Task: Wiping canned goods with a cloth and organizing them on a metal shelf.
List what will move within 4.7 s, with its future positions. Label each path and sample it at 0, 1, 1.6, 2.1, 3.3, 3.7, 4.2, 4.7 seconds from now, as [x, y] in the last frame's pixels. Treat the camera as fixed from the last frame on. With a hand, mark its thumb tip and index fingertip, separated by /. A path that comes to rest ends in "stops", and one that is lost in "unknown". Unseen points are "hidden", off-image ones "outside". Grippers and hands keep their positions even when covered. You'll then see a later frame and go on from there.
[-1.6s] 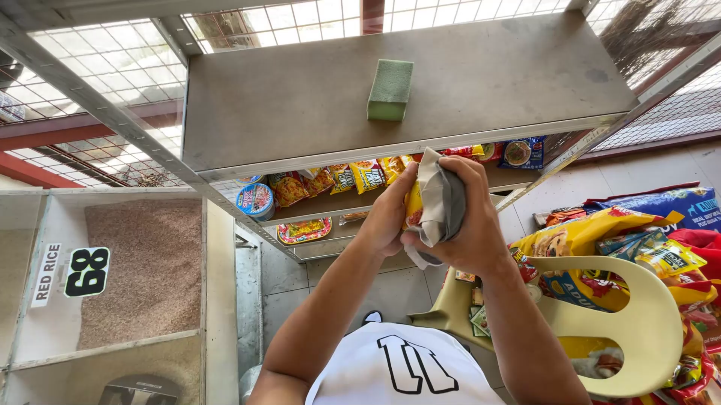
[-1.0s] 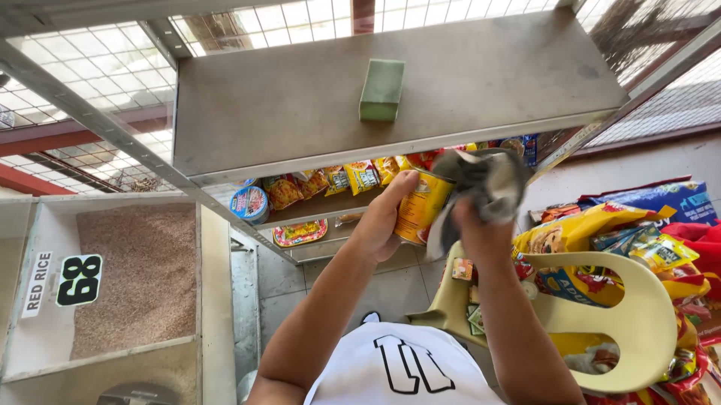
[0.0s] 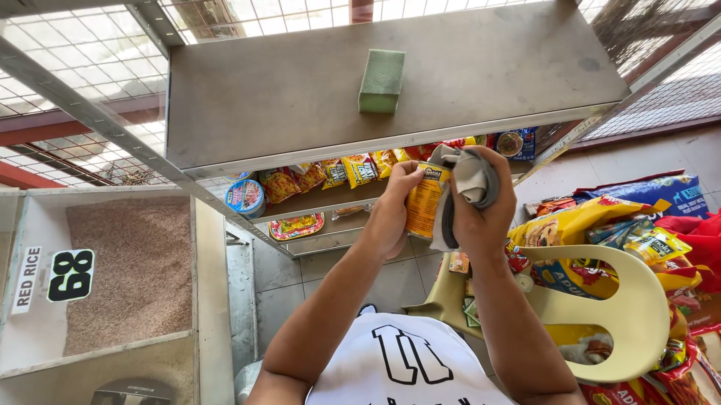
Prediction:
yellow corned beef can: [426, 201] [416, 189] [411, 192] [407, 193] [424, 208] [425, 212] [428, 208] [427, 193]
grey and white cloth: [465, 189] [452, 188] [423, 202] [437, 199] [480, 192] [475, 195] [498, 184] [450, 200]
left hand: [420, 169]/[425, 164] [392, 163]/[417, 168] [409, 176]/[419, 162] [400, 176]/[408, 162] [409, 196]/[418, 172] [420, 209]/[421, 174] [420, 202]/[419, 173] [412, 188]/[413, 169]
right hand: [450, 176]/[471, 149] [429, 222]/[458, 149] [392, 247]/[438, 154] [409, 212]/[443, 155] [447, 195]/[463, 181] [448, 198]/[473, 168] [494, 174]/[499, 173] [416, 238]/[495, 155]

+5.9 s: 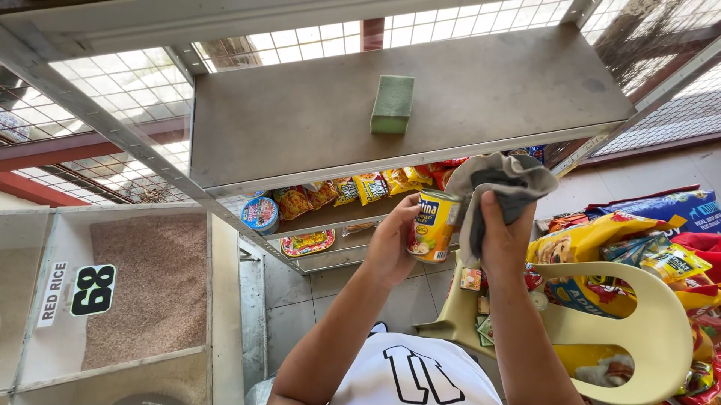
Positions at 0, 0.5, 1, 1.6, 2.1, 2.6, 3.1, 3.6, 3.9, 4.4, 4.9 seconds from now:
yellow corned beef can: [434, 226] [431, 211] [435, 210] [438, 226] [433, 216] [422, 211] [458, 224] [464, 233] [452, 233] [439, 222] [435, 210]
grey and white cloth: [498, 196] [446, 215] [457, 209] [491, 183] [457, 223] [444, 214] [511, 197] [519, 209] [497, 207] [482, 221] [452, 220]
left hand: [415, 207]/[428, 194] [421, 196]/[432, 189] [433, 206]/[433, 190] [426, 200]/[433, 198] [431, 208]/[435, 189] [413, 200]/[420, 183] [452, 197]/[465, 181] [466, 205]/[479, 199] [456, 209]/[467, 199] [423, 191]/[450, 203] [429, 200]/[441, 198]
right hand: [479, 194]/[508, 178] [412, 255]/[468, 173] [421, 235]/[457, 186] [477, 184]/[488, 185] [439, 261]/[474, 193] [402, 262]/[454, 179] [480, 209]/[504, 192] [483, 222]/[522, 194] [460, 226]/[499, 196] [448, 262]/[484, 191] [417, 248]/[456, 185]

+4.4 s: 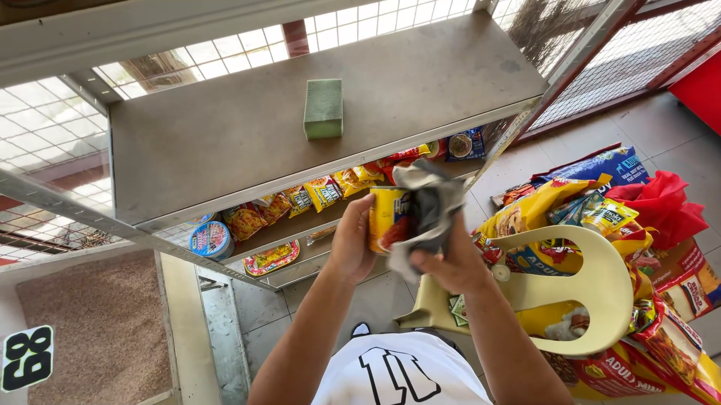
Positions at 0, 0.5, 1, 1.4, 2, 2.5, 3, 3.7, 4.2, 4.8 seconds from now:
yellow corned beef can: [390, 219] [384, 209] [374, 230] [363, 217] [374, 219] [363, 235] [370, 236] [387, 220] [405, 224] [432, 210]
grey and white cloth: [428, 213] [400, 217] [408, 209] [430, 202] [389, 231] [404, 213] [429, 195] [405, 232] [446, 200] [491, 181]
left hand: [369, 192]/[397, 199] [376, 200]/[388, 196] [373, 210]/[381, 203] [340, 192]/[364, 190] [361, 207]/[365, 199] [361, 210]/[363, 198] [360, 217]/[360, 203] [374, 204]/[384, 196] [401, 197]/[407, 188] [422, 195]/[422, 183]
right hand: [402, 257]/[426, 183] [371, 250]/[398, 181] [371, 230]/[400, 195] [435, 196]/[438, 193] [358, 252]/[399, 181] [377, 215]/[400, 198] [410, 191]/[423, 194] [373, 270]/[415, 189] [418, 213]/[445, 186] [485, 185]/[490, 179]

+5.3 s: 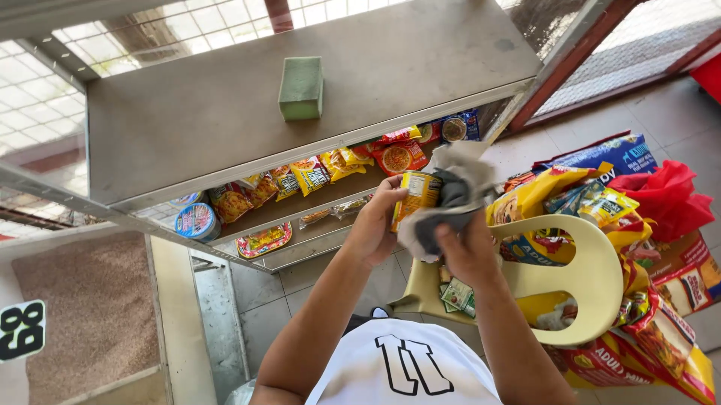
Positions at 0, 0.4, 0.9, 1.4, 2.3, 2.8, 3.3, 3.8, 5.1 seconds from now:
yellow corned beef can: [416, 200] [389, 211] [361, 187] [338, 188] [333, 199] [362, 211] [386, 200] [384, 208] hidden
grey and white cloth: [451, 200] [436, 187] [367, 198] [399, 195] [339, 211] [408, 201] [460, 186] [424, 200] [335, 212]
left hand: [400, 191]/[410, 174] [394, 188]/[400, 173] [355, 171]/[366, 160] [321, 157]/[350, 160] [324, 176]/[340, 176] [366, 189]/[375, 176] [367, 169]/[400, 184] [386, 175]/[396, 175] [332, 176]/[350, 183]
right hand: [432, 228]/[449, 184] [409, 198]/[443, 173] [329, 231]/[381, 148] [407, 194]/[394, 181] [306, 232]/[359, 180] [378, 205]/[416, 181] [457, 186]/[454, 186] [401, 200]/[434, 176] [317, 242]/[361, 170]

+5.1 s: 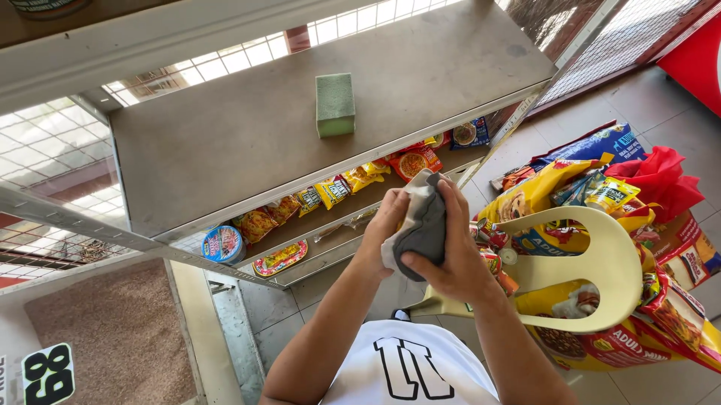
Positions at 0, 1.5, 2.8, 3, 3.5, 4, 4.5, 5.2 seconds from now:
yellow corned beef can: hidden hidden [405, 215] [421, 202] [413, 205] [418, 229] [404, 209] [412, 211]
grey and white cloth: [418, 226] [426, 225] [470, 211] [437, 219] [431, 223] [455, 202] [480, 211] [424, 226]
left hand: [410, 191]/[422, 196] [413, 199]/[423, 199] [382, 187]/[418, 197] [412, 197]/[424, 193] [413, 201]/[419, 190] [417, 205]/[422, 196] [378, 189]/[416, 192] [405, 199]/[409, 189]
right hand: [402, 256]/[440, 183] [403, 245]/[431, 186] [499, 177]/[480, 197] [433, 227]/[457, 169] [408, 248]/[436, 185] [434, 198]/[458, 189] [515, 179]/[491, 186] [406, 252]/[428, 184]

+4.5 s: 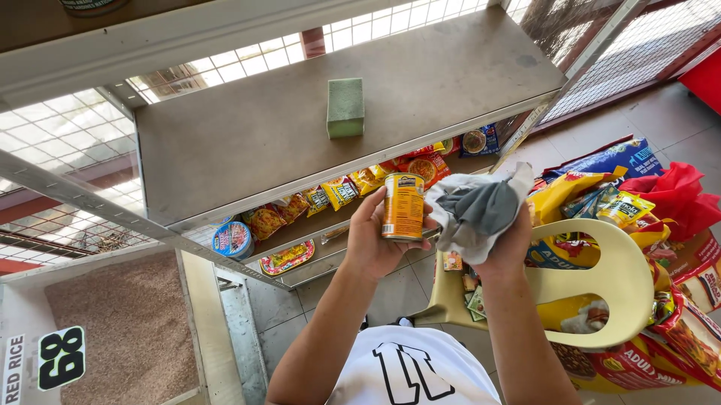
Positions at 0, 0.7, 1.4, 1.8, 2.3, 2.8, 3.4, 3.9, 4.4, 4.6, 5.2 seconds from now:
yellow corned beef can: [403, 207] [411, 209] [419, 211] [430, 222] [419, 229] [414, 224] [408, 221] [416, 216] [407, 221] [414, 215] [409, 232]
grey and white cloth: [478, 210] [422, 224] [486, 205] [449, 222] [458, 222] [443, 219] [439, 211] [476, 190] [441, 215] [452, 207] [448, 213]
left hand: [378, 187]/[415, 191] [404, 197]/[409, 188] [399, 186]/[428, 187] [430, 204]/[444, 199] [423, 208]/[437, 200] [419, 207]/[432, 196] [415, 194]/[429, 185] [405, 189]/[420, 184] [412, 193]/[427, 194] [422, 202]/[425, 188] [406, 192]/[424, 203]
right hand: [514, 179]/[490, 185] [403, 249]/[427, 182] [524, 187]/[501, 192] [427, 236]/[444, 202] [438, 236]/[441, 208] [424, 229]/[433, 200] [418, 208]/[438, 195] [487, 173]/[477, 179] [417, 218]/[435, 195] [430, 208]/[447, 188] [431, 220]/[448, 194]

